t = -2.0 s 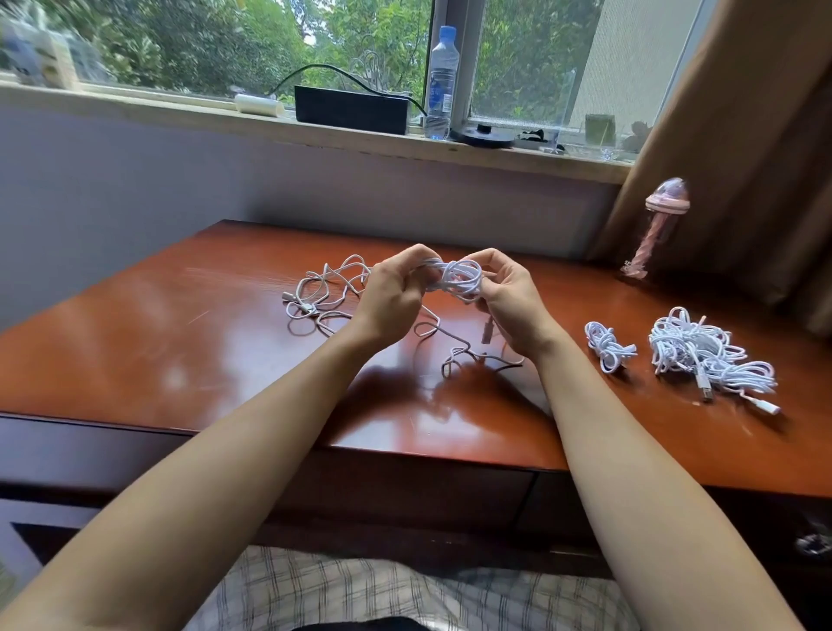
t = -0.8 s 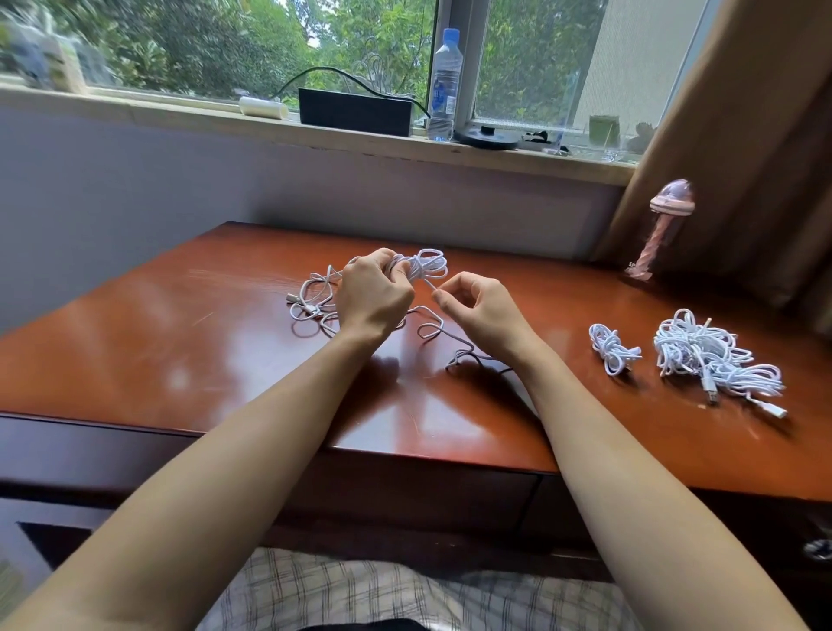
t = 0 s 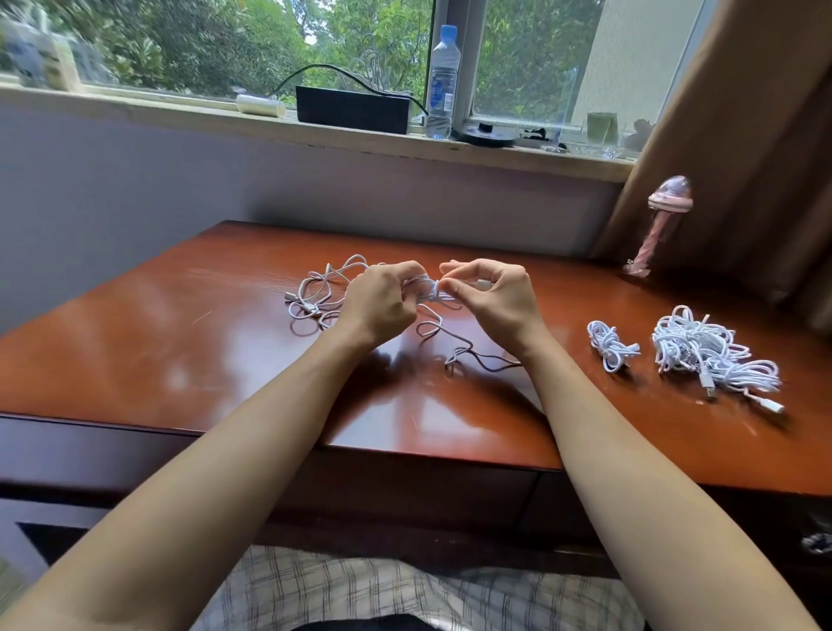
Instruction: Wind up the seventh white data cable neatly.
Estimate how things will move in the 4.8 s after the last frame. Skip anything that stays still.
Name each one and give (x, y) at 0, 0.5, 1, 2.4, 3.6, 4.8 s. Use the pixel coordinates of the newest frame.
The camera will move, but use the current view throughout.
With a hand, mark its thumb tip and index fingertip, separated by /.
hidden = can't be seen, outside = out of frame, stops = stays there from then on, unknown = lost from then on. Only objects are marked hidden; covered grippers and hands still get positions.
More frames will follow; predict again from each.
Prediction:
white data cable wound into a bundle: (433, 289) (452, 291) (448, 274) (433, 255) stops
left hand: (421, 285)/(425, 286) (425, 280)/(437, 280) (421, 275)/(437, 276) (428, 252)/(419, 263) (436, 280)/(435, 281) (438, 283)/(430, 278)
right hand: (445, 289)/(448, 285) (460, 274)/(460, 276) (460, 267)/(448, 267) (443, 276)/(457, 262) (446, 278)/(465, 267) (444, 278)/(459, 255)

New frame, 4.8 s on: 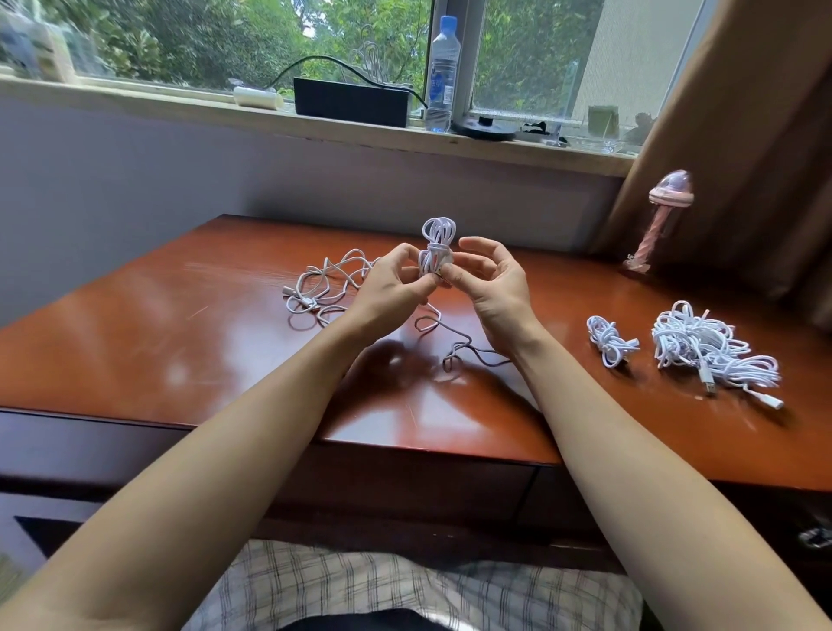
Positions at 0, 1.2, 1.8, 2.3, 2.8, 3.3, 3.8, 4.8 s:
white data cable wound into a bundle: (437, 248) (444, 254) (448, 257) (452, 263) (447, 258) (451, 260) (461, 253) (667, 375)
left hand: (437, 278)/(429, 273) (441, 284)/(440, 279) (448, 282)/(434, 283) (445, 281)/(433, 285) (436, 275)/(429, 282) (433, 275)/(425, 275) (460, 274)/(437, 256) (651, 387)/(635, 363)
right hand: (443, 273)/(458, 250) (442, 274)/(440, 262) (441, 280)/(448, 262) (440, 284)/(451, 263) (443, 273)/(453, 258) (445, 277)/(462, 264) (461, 270)/(478, 264) (665, 391)/(680, 381)

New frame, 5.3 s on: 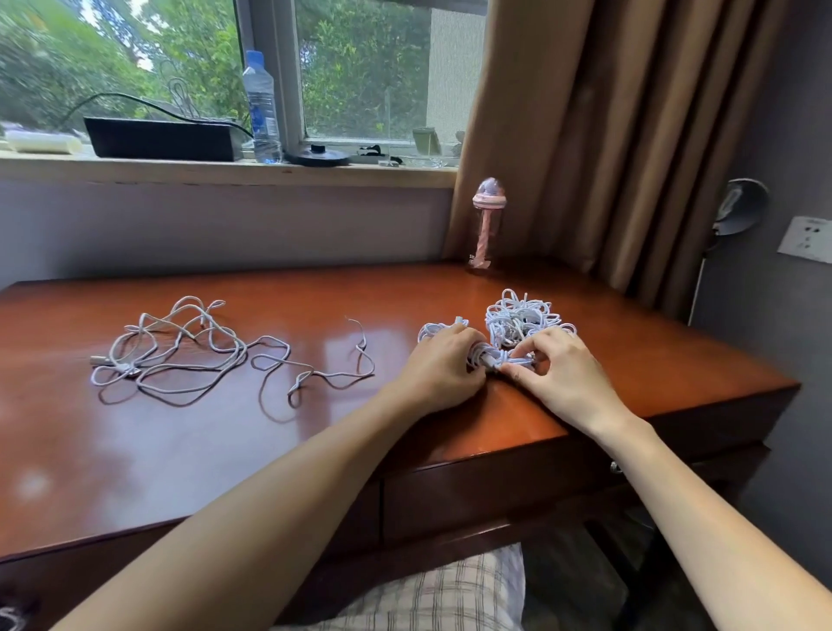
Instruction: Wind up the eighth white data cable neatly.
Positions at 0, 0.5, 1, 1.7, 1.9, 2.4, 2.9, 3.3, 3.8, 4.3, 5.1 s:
long off-white data cable: (195, 353) (195, 353) (195, 353) (140, 337) (130, 336) (138, 338) (139, 333) (148, 329) (144, 332) (148, 333) (133, 335)
left hand: (481, 368)/(482, 347) (424, 360)/(432, 326) (301, 374)/(309, 362) (224, 345)/(214, 353) (211, 345)/(206, 338) (253, 299)/(247, 308) (242, 312)/(245, 308) (272, 321)/(268, 327) (282, 327)/(298, 340) (269, 334)/(278, 339) (233, 281)/(275, 283)
right hand: (502, 369)/(515, 361) (466, 344)/(466, 330) (364, 363)/(334, 339) (265, 352)/(262, 350) (266, 344)/(258, 347) (266, 303)/(266, 303) (274, 307)/(272, 309) (269, 305)/(273, 308) (295, 317)/(257, 288) (288, 303)/(275, 297) (269, 306)/(271, 317)

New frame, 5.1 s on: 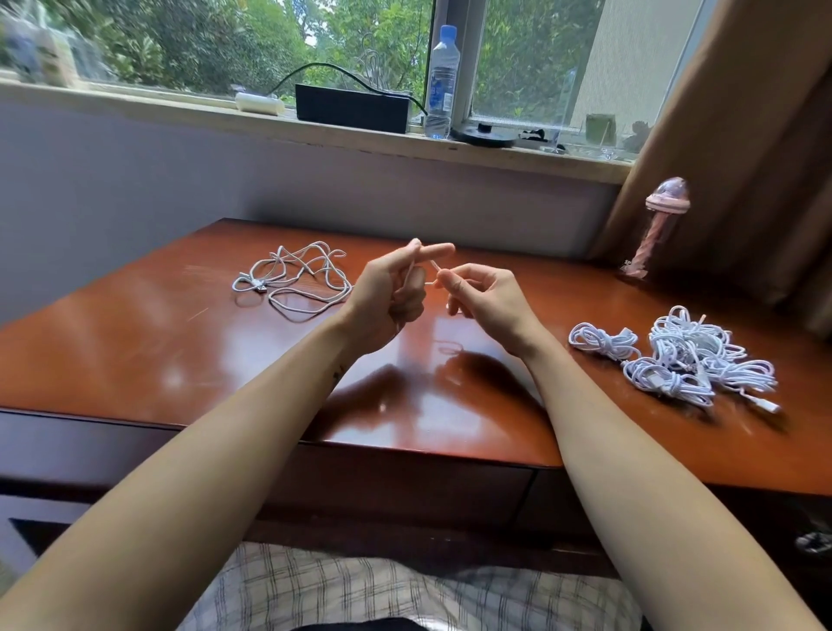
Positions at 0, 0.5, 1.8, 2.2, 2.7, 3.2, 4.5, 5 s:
long off-white data cable: (312, 278) (310, 279) (325, 285) (330, 297) stops
left hand: (420, 246)/(455, 255) (398, 240)/(410, 238) (392, 272)/(365, 231) (422, 291)/(429, 290) (430, 271)/(445, 282) (406, 276)/(431, 270) (401, 287)/(427, 285) (400, 294)/(427, 264)
right hand: (442, 275)/(438, 286) (434, 295)/(434, 303) (461, 281)/(460, 260) (459, 271)/(458, 267) (475, 259)/(472, 258) (459, 273)/(464, 279) (460, 280)/(460, 279) (439, 298)/(431, 301)

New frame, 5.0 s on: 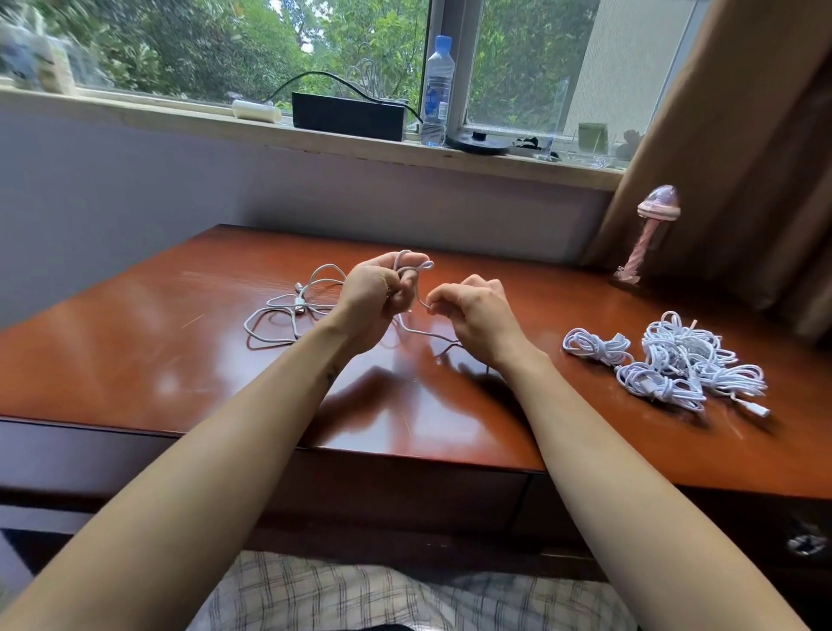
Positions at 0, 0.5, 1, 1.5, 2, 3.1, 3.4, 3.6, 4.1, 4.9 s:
left hand: (395, 300)/(423, 271) (399, 292)/(419, 266) (393, 269)/(405, 263) (417, 272)/(414, 294) (408, 260)/(412, 276) (442, 285)/(454, 296) (412, 254)/(430, 255) (399, 247)/(415, 245) (389, 245)/(400, 240) (391, 289)/(409, 244)
right hand: (435, 304)/(427, 307) (433, 303)/(423, 311) (408, 318)/(418, 318) (463, 271)/(450, 278) (445, 275)/(440, 284) (459, 272)/(452, 275) (436, 291)/(428, 300) (428, 298)/(418, 309) (441, 329)/(406, 333) (438, 328)/(402, 318)

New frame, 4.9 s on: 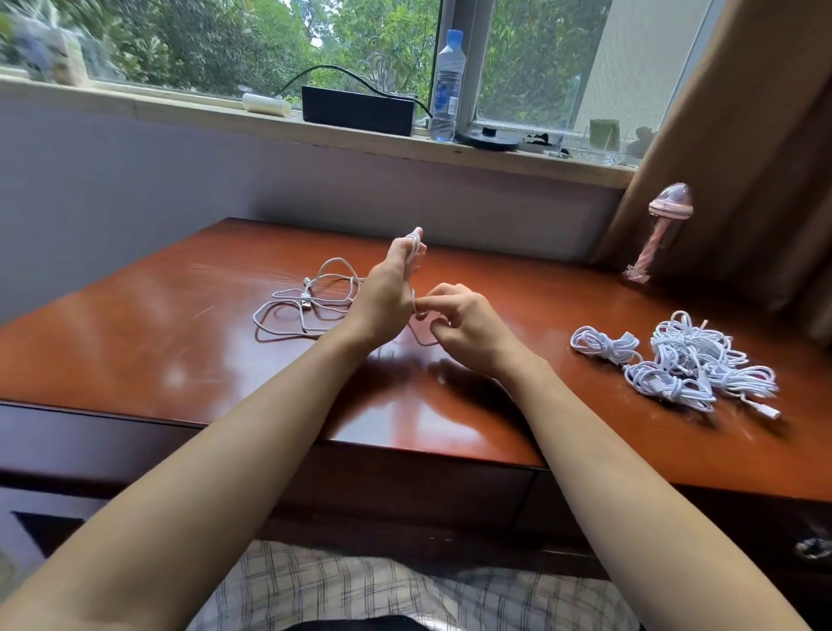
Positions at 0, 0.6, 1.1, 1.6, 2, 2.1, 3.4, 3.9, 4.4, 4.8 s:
long off-white data cable: (331, 303) (338, 304) (345, 307) (348, 305) (414, 319) (418, 322) (388, 305) (401, 307) (411, 330) (429, 340)
left hand: (399, 283)/(417, 239) (406, 276)/(424, 266) (429, 278)/(433, 287) (428, 279)/(424, 297) (438, 271)/(453, 290) (440, 269)/(459, 290) (403, 259)/(386, 213) (406, 275)/(413, 221) (410, 280)/(425, 256) (438, 289)/(443, 303)
right hand: (445, 323)/(410, 313) (462, 274)/(456, 266) (480, 268)/(484, 257) (497, 249)/(492, 241) (491, 262)/(486, 254) (486, 266)/(483, 258) (429, 315)/(413, 319) (444, 297)/(439, 310) (456, 286)/(444, 294) (463, 265)/(478, 274)

